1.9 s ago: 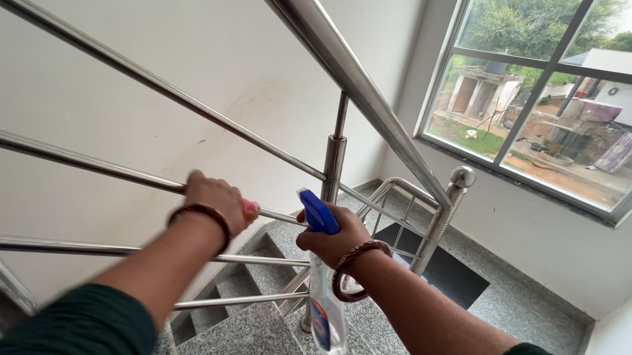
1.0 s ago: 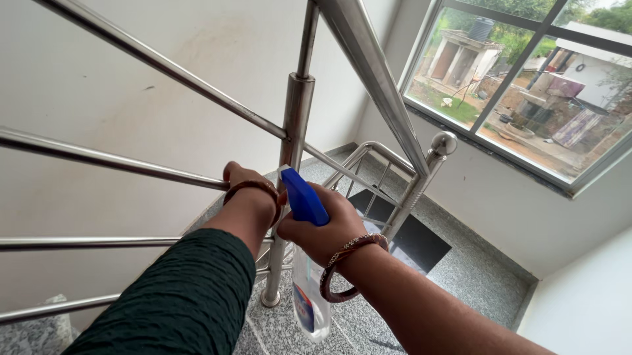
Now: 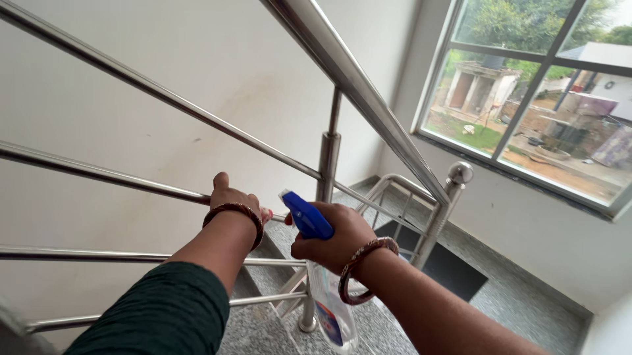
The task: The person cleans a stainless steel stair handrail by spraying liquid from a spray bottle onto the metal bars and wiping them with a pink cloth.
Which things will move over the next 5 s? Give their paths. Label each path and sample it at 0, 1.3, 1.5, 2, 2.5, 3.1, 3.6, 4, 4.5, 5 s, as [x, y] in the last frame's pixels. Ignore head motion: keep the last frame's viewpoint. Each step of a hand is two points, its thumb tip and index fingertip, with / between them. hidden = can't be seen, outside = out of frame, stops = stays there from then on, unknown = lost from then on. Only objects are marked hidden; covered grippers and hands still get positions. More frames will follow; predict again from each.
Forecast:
clear spray bottle with blue trigger head: [322, 278] [195, 228] [221, 219] [200, 133] [227, 148] [295, 187] [287, 190] [260, 173] [150, 137] [152, 134]
pink floral cloth: [266, 214] [91, 139] [108, 104] outside [39, 20] [238, 135] [225, 119] [212, 102] [29, 4] outside
left hand: [252, 223]/[255, 220] [72, 144]/[79, 132] [53, 74]/[69, 91] outside [140, 81]/[125, 63] [273, 158]/[262, 156] [288, 177]/[284, 178] [230, 143]/[225, 129] outside outside
right hand: [294, 252]/[291, 227] [155, 197]/[164, 178] [183, 185]/[190, 167] [164, 75]/[172, 67] [188, 111]/[193, 104] [268, 165]/[272, 157] [260, 166]/[266, 155] [229, 151]/[237, 142] [101, 117]/[126, 107] [106, 115]/[127, 98]

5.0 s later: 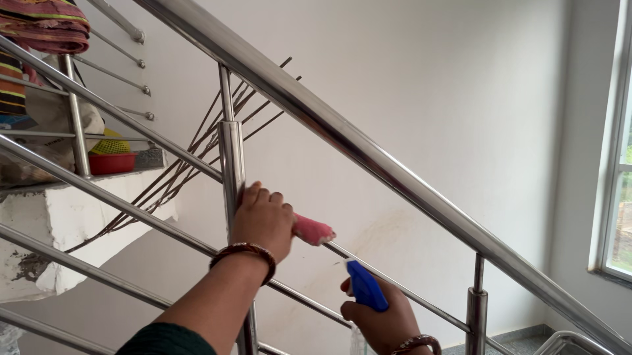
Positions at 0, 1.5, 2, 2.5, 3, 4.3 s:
clear spray bottle with blue trigger head: [363, 318] outside outside [393, 305] [330, 226] [318, 229]
pink floral cloth: [304, 227] [464, 340] [411, 299] [345, 247] [245, 117] hidden
left hand: [286, 221]/[283, 206] [454, 346]/[443, 341] [411, 309]/[402, 312] [326, 236]/[337, 231] [238, 101]/[244, 123] [277, 192]/[285, 172]
right hand: [342, 305]/[348, 287] outside/[470, 347] [421, 326]/[424, 316] [370, 297]/[369, 286] [291, 193]/[298, 195] [286, 178]/[292, 176]

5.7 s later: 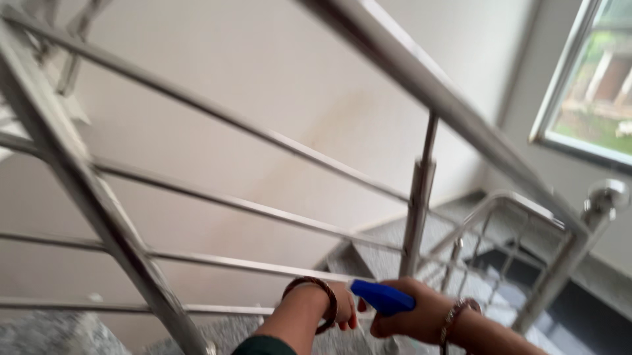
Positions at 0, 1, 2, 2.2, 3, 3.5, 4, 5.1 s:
clear spray bottle with blue trigger head: [387, 318] outside [158, 157] [2, 107] hidden hidden outside outside
left hand: [340, 322]/[352, 331] [360, 353]/[356, 352] outside outside unknown
right hand: [374, 333]/[365, 315] outside/[359, 345] [54, 12]/[78, 10] outside unknown

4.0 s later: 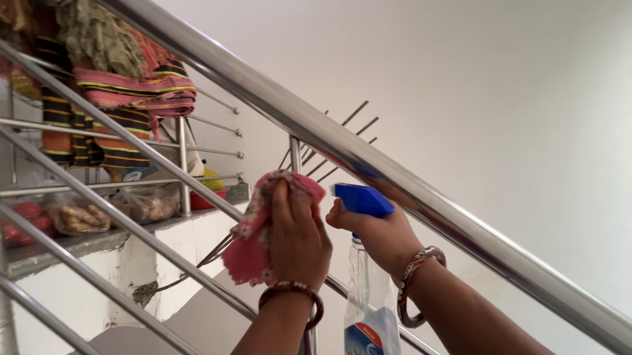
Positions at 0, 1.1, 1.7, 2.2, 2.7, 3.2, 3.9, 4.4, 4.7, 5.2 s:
clear spray bottle with blue trigger head: [368, 276] [350, 327] [350, 336] [352, 343] [368, 352] outside outside outside outside outside
pink floral cloth: [267, 225] [300, 202] [270, 236] [304, 278] [318, 288] [299, 290] [308, 316] [325, 289] [332, 302] outside
left hand: [314, 210]/[305, 197] [327, 169]/[319, 195] [318, 228]/[288, 190] [313, 268]/[295, 250] [330, 269]/[331, 262] [316, 299]/[283, 268] [326, 295]/[327, 289] [342, 298]/[307, 265] [357, 323]/[331, 283] outside/[349, 349]
right hand: [333, 219]/[336, 212] [323, 276]/[316, 264] [331, 281]/[327, 273] [330, 276]/[323, 266] [339, 293]/[335, 281] [347, 321]/[343, 298] [355, 329]/[357, 292] [367, 327]/[366, 291] [384, 327]/[389, 285] outside/[408, 296]

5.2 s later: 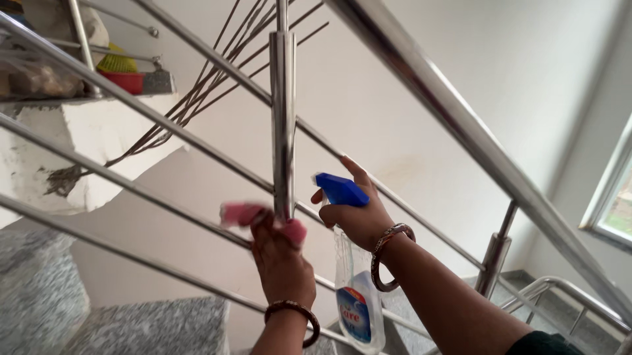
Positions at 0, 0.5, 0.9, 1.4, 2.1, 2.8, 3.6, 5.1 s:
clear spray bottle with blue trigger head: [354, 264] [324, 311] [327, 318] [331, 326] [337, 333] [349, 349] outside outside
pink floral cloth: [263, 221] [286, 213] [293, 220] [280, 212] [245, 234] [299, 292] [287, 301] [256, 308]
left hand: [296, 249]/[280, 212] [303, 223]/[274, 206] [310, 221]/[309, 218] [298, 217]/[297, 210] [302, 296]/[281, 264] [296, 287]/[284, 271] [276, 314]/[273, 281] [287, 333]/[256, 297]
right hand: [327, 217]/[343, 163] [317, 275]/[311, 257] [309, 290]/[300, 277] [311, 282]/[300, 272] [306, 293]/[302, 289] [301, 308]/[302, 308] [309, 292]/[322, 307] [298, 346]/[313, 342]

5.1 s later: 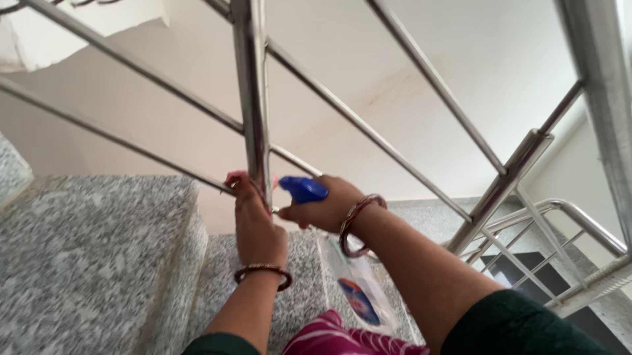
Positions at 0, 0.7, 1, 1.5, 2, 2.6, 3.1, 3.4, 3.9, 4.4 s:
clear spray bottle with blue trigger head: [342, 254] [335, 261] [338, 266] [322, 262] [310, 263] [321, 265] [311, 256] [309, 257] [316, 270] [320, 272]
pink floral cloth: [241, 182] [233, 192] [253, 259] [246, 224] [263, 270] [262, 258] [277, 265] [275, 262] [273, 269] [273, 272]
left hand: [274, 210]/[241, 171] [245, 227]/[233, 207] [201, 250]/[219, 250] [253, 219]/[246, 210] [269, 238]/[266, 224] [269, 233]/[249, 228] [266, 211]/[256, 213] [266, 208]/[251, 206] [272, 223]/[260, 214] [272, 240]/[256, 228]
right hand: [282, 216]/[299, 217] [271, 226]/[292, 226] [274, 237]/[294, 237] [268, 240]/[279, 239] [261, 247]/[273, 224] [271, 251]/[278, 237] [260, 245]/[266, 233] [266, 244]/[272, 230] [272, 256]/[281, 241] [275, 260]/[284, 241]

